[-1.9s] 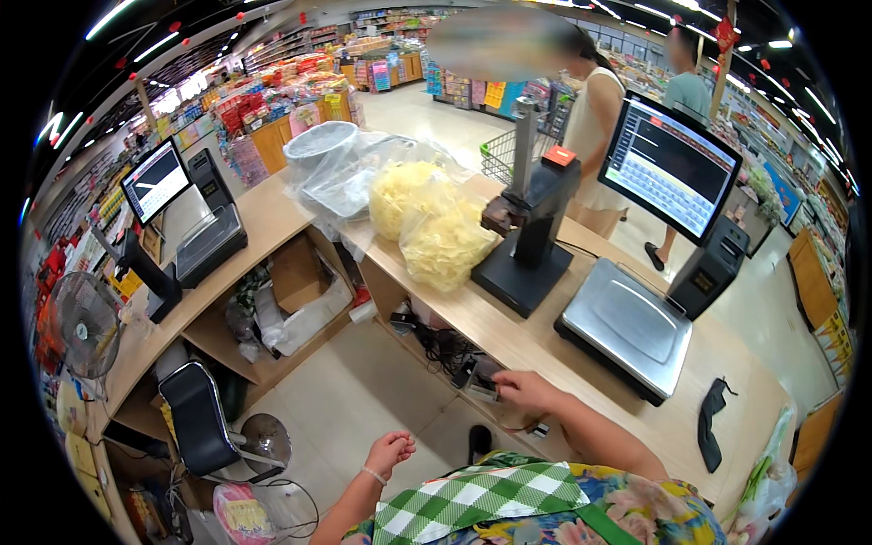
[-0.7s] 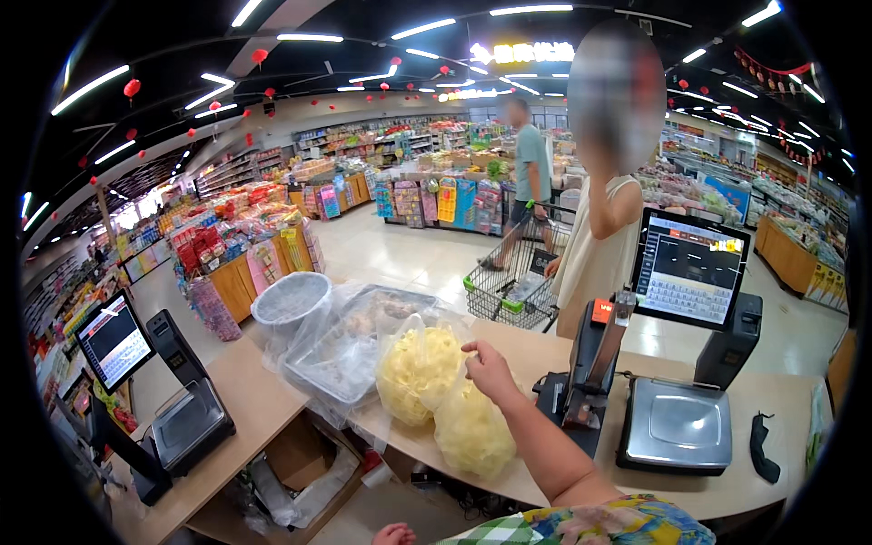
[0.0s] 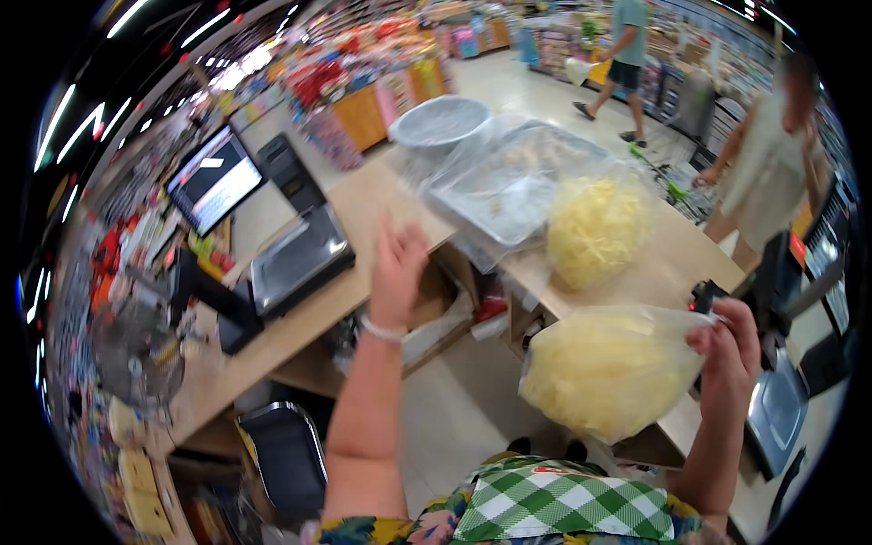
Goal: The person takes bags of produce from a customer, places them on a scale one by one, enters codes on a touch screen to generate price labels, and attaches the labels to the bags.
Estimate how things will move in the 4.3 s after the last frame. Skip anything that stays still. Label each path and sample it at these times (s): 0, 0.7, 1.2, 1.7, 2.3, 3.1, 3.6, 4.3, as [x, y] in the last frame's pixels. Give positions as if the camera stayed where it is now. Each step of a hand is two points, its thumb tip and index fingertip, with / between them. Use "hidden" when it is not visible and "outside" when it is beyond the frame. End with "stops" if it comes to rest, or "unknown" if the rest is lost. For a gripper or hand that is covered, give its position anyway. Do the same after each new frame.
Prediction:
clear plastic bag of yellow produce: [608, 373] [697, 459] [760, 479] [789, 417] [796, 416] [795, 419] [790, 426] [792, 430]
left hand: [421, 244]/[390, 213] [641, 446]/[644, 441] [732, 468]/[723, 453] [767, 402]/[765, 374] unknown
right hand: [716, 325]/[713, 304] [793, 464]/[803, 449] unknown

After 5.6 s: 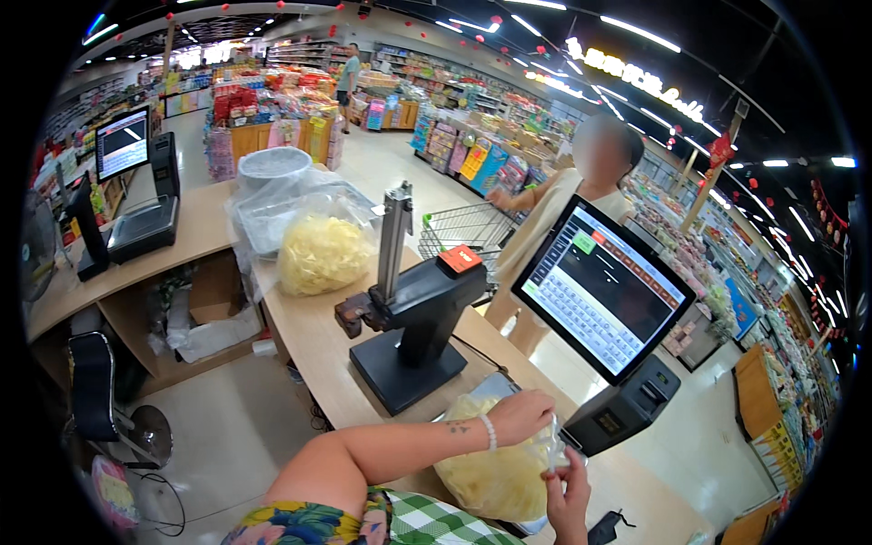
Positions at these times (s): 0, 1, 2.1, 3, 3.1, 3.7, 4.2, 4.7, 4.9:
clear plastic bag of yellow produce: [497, 466] [497, 459] [509, 448] [509, 448] [509, 448] [509, 448] [509, 448] [518, 454] [563, 465]
small white price label: hidden hidden hidden hidden hidden [636, 398] [568, 464] hidden hidden
left hand: [549, 415]/[545, 415] [464, 485]/[482, 444] [379, 459]/[377, 435] [349, 469]/[350, 455] [341, 469]/[343, 455] [307, 466]/[307, 454] [316, 461]/[316, 450] [296, 470]/[296, 459] [291, 474]/[290, 463]
right hand: [551, 475]/[567, 451] [526, 498]/[559, 475] [558, 282]/[568, 268] [624, 430]/[632, 421] [634, 426]/[643, 417] [638, 409]/[640, 407] [560, 474]/[575, 454] [557, 442]/[558, 435] [626, 461]/[627, 457]

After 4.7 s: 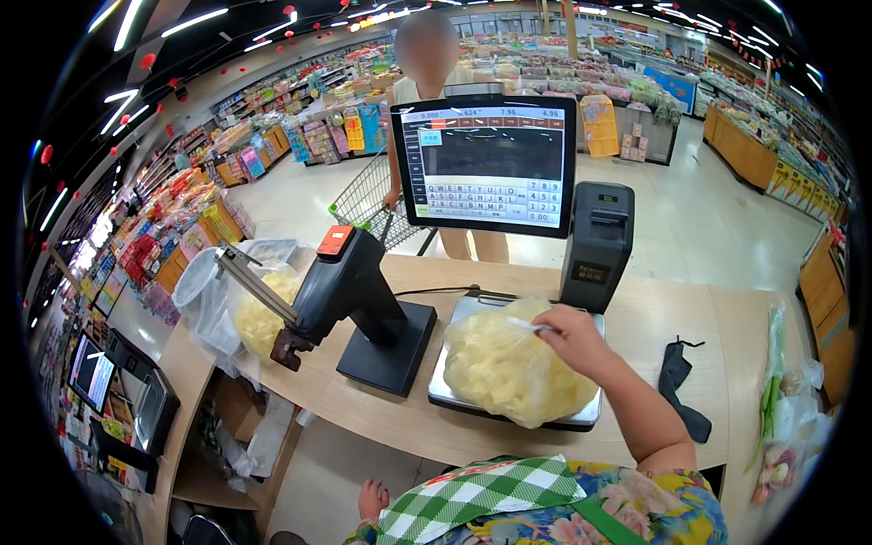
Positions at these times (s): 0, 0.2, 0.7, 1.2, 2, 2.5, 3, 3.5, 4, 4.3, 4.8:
clear plastic bag of yellow produce: [519, 364] [571, 347] [688, 329] [666, 323] hidden hidden hidden [172, 214] stops
clear plastic bag of yellow produce: [267, 313] [267, 313] [267, 313] [267, 313] [267, 313] [267, 313] [268, 318] [261, 318] [285, 341] [267, 345] [272, 339]
left hand: [386, 491]/[380, 483] [384, 497]/[378, 489] [409, 480]/[405, 472] [391, 512]/[388, 506] [143, 444]/[138, 437] [255, 489]/[255, 485] [228, 448]/[228, 446] [265, 411]/[269, 407] [266, 358]/[274, 352] [244, 324]/[250, 313] [251, 322]/[264, 319]
right hand: [543, 333]/[538, 325] [628, 309]/[627, 304] [706, 284]/[705, 281] [692, 304]/[698, 288] [270, 426]/[251, 410] [238, 325]/[228, 297] [260, 281]/[259, 249] [255, 278]/[255, 267] [236, 291]/[236, 278] [242, 307]/[241, 295] [255, 319]/[242, 306]

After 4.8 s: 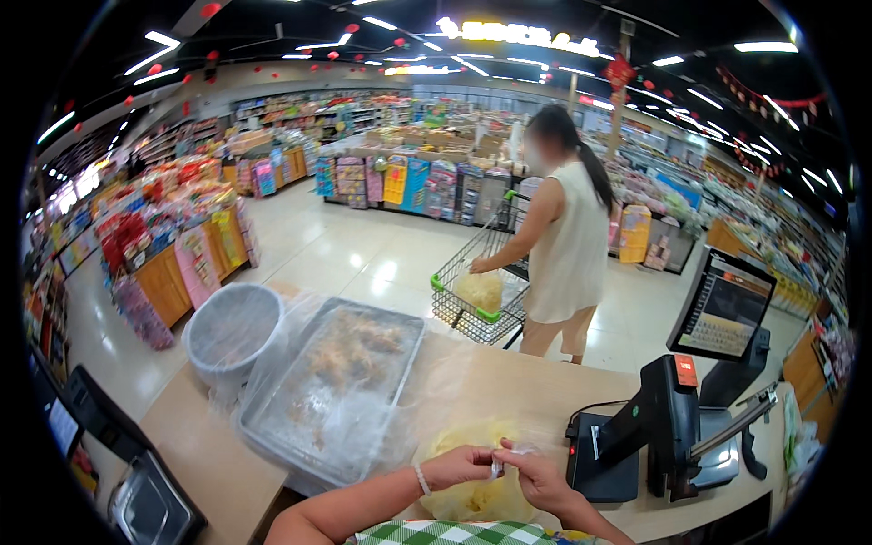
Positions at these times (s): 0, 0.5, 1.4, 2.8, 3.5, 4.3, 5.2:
clear plastic bag of yellow produce: [477, 480] [475, 468] [483, 475] [477, 474] [452, 498] outside hidden
left hand: [497, 472]/[510, 463] [492, 475]/[500, 469] [473, 453]/[479, 461] [453, 438]/[452, 436] [487, 487]/[486, 482] outside unknown
right hand: [518, 469]/[498, 455] [501, 460]/[503, 434] [509, 469]/[512, 452] [480, 515]/[467, 493] [476, 498]/[472, 491] [309, 530]/[312, 534] [110, 501]/[101, 492]

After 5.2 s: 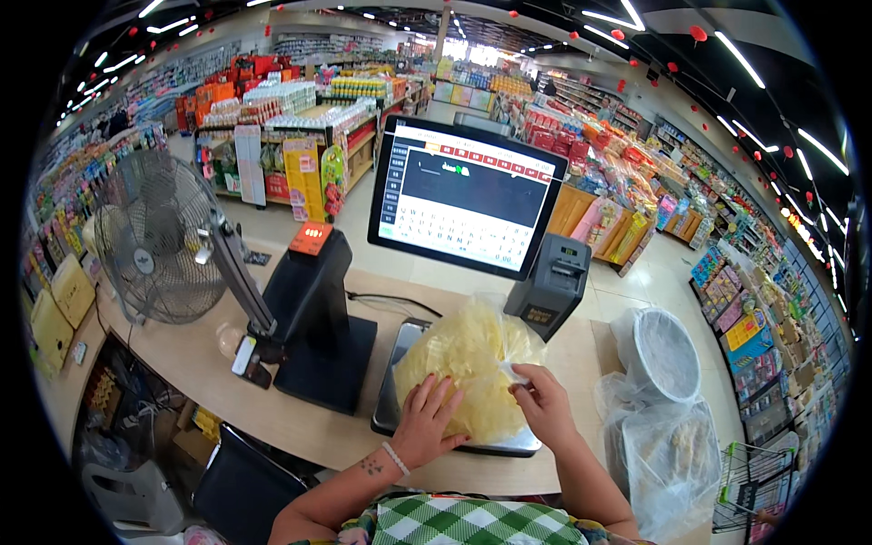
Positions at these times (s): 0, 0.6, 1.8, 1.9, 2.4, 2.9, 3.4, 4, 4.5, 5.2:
clear plastic bag of yellow produce: [470, 373] [477, 371] [507, 374] [506, 373] [525, 365] [527, 364] [516, 373] [554, 399] [623, 425] [724, 498]
small white price label: hidden hidden hidden hidden [567, 274] [561, 272] [524, 401] hidden hidden hidden
left hand: [466, 435]/[459, 393] [454, 274]/[444, 249] [500, 388]/[514, 372] [498, 386]/[508, 378] [494, 356]/[493, 371] [492, 359]/[493, 374] [483, 368]/[483, 379] [547, 434]/[547, 424] [590, 468]/[608, 450] [578, 461]/[587, 448]
right hand: [518, 387]/[516, 370] [578, 427]/[578, 418] [570, 352]/[568, 344] [574, 336]/[571, 328] [572, 286]/[577, 274] [567, 282]/[567, 279] [535, 417]/[535, 401] [502, 438]/[508, 410] [566, 454]/[565, 445] [723, 520]/[722, 516]

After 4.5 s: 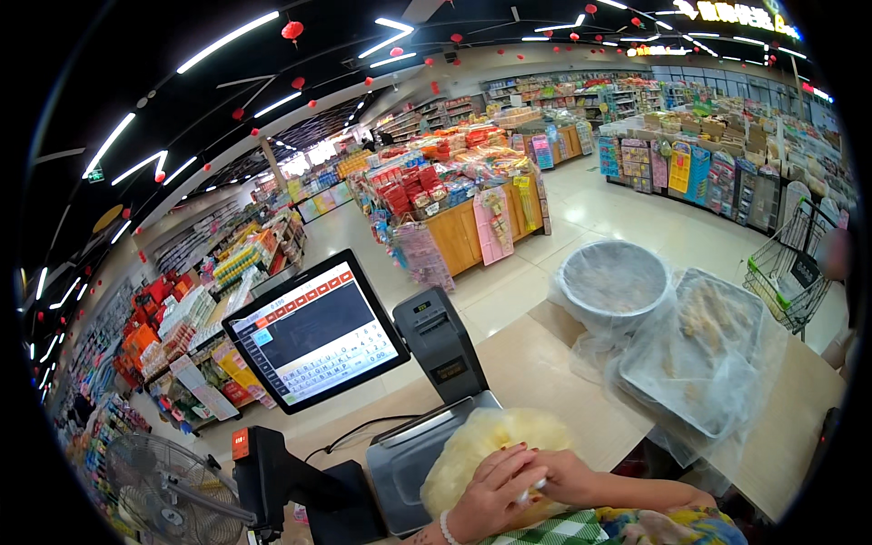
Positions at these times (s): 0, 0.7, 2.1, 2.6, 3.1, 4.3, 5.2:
clear plastic bag of yellow produce: [496, 466] [761, 366] [834, 338] stops
left hand: [536, 493]/[538, 470] [563, 466]/[564, 449] [612, 467]/[613, 453] [603, 475]/[601, 463] [618, 480]/[616, 467] outside outside
right hand: [531, 478]/[522, 472] [792, 353]/[787, 351] [799, 342]/[801, 330] [761, 343]/[759, 331] [653, 433]/[649, 424] outside/[622, 541] outside

